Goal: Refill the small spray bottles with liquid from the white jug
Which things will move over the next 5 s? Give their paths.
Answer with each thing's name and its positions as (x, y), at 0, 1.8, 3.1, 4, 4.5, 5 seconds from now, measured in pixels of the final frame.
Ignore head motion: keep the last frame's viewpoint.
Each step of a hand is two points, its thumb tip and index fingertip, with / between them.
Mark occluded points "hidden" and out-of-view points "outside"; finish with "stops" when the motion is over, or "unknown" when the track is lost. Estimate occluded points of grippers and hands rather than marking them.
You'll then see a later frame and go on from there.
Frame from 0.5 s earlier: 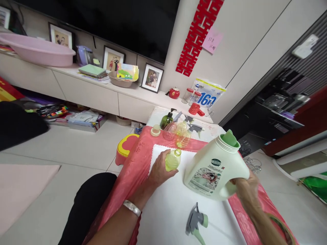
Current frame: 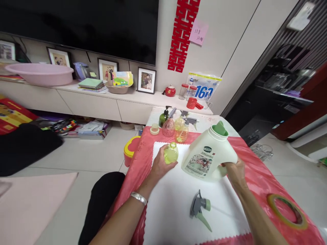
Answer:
white detergent jug: (208, 155) (216, 159) stops
small yellow ribbed bottle: (171, 154) hidden (177, 200) stops
grey trigger spray head: (199, 206) (198, 206) (213, 182) (183, 193) stops
right hand: (221, 153)/(223, 160) (201, 210)/(200, 190) (209, 188)/(209, 174) (183, 198)/(180, 185) (183, 198)/(185, 187) (183, 199)/(182, 185)

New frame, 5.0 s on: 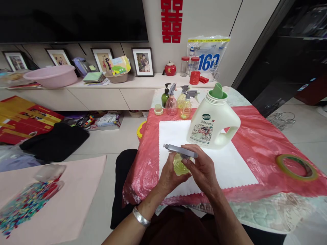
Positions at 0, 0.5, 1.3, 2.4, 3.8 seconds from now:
grey trigger spray head: (181, 151) (185, 147) (186, 148) stops

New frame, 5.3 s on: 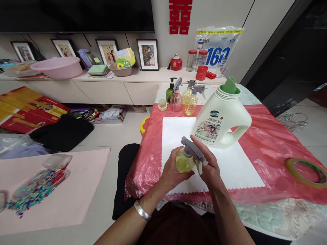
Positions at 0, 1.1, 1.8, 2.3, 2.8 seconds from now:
small yellow ribbed bottle: (185, 161) (184, 164) (185, 164) (186, 162) (200, 159)
grey trigger spray head: (193, 150) (187, 151) (186, 150) (187, 150) (225, 145)
right hand: (194, 157)/(193, 138) (190, 158)/(193, 136) (189, 157)/(193, 137) (180, 170)/(185, 143) (199, 164)/(205, 148)

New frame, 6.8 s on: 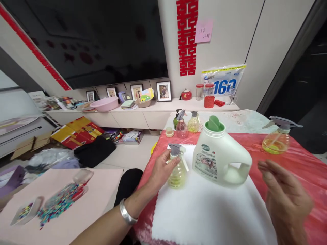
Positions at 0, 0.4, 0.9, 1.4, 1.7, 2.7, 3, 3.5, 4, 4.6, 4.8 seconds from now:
small yellow ribbed bottle: hidden (178, 181) (174, 187) (173, 185) (171, 185) (171, 186) (172, 186) (173, 185) (171, 184) stops
grey trigger spray head: hidden (181, 170) (177, 173) (171, 170) (170, 169) (171, 165) (168, 163) (171, 157) (198, 181) (192, 187) (191, 188)
right hand: (261, 173)/(267, 162) (207, 183)/(207, 179) (173, 182)/(177, 159) (170, 178)/(177, 156) (171, 179)/(172, 161) (172, 179)/(175, 162) (171, 176)/(174, 164) (187, 160)/(187, 153) (205, 188)/(206, 180) (209, 190)/(210, 186) (243, 182)/(255, 174)

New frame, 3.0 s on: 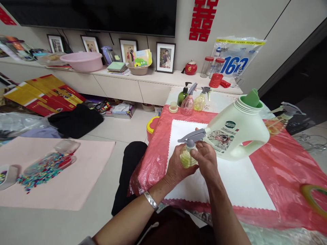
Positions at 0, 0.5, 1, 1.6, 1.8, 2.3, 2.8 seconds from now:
white detergent jug: (238, 129) (238, 129) (238, 129) (238, 129) (238, 129) (234, 129) (267, 117)
grey trigger spray head: (193, 137) (250, 127) (219, 155) (207, 159) stops
right hand: (190, 150)/(189, 139) (231, 135)/(230, 128) (219, 161)/(218, 154) (220, 162)/(218, 159) (258, 157)/(266, 151) (247, 138)/(250, 136) (282, 129)/(291, 129)

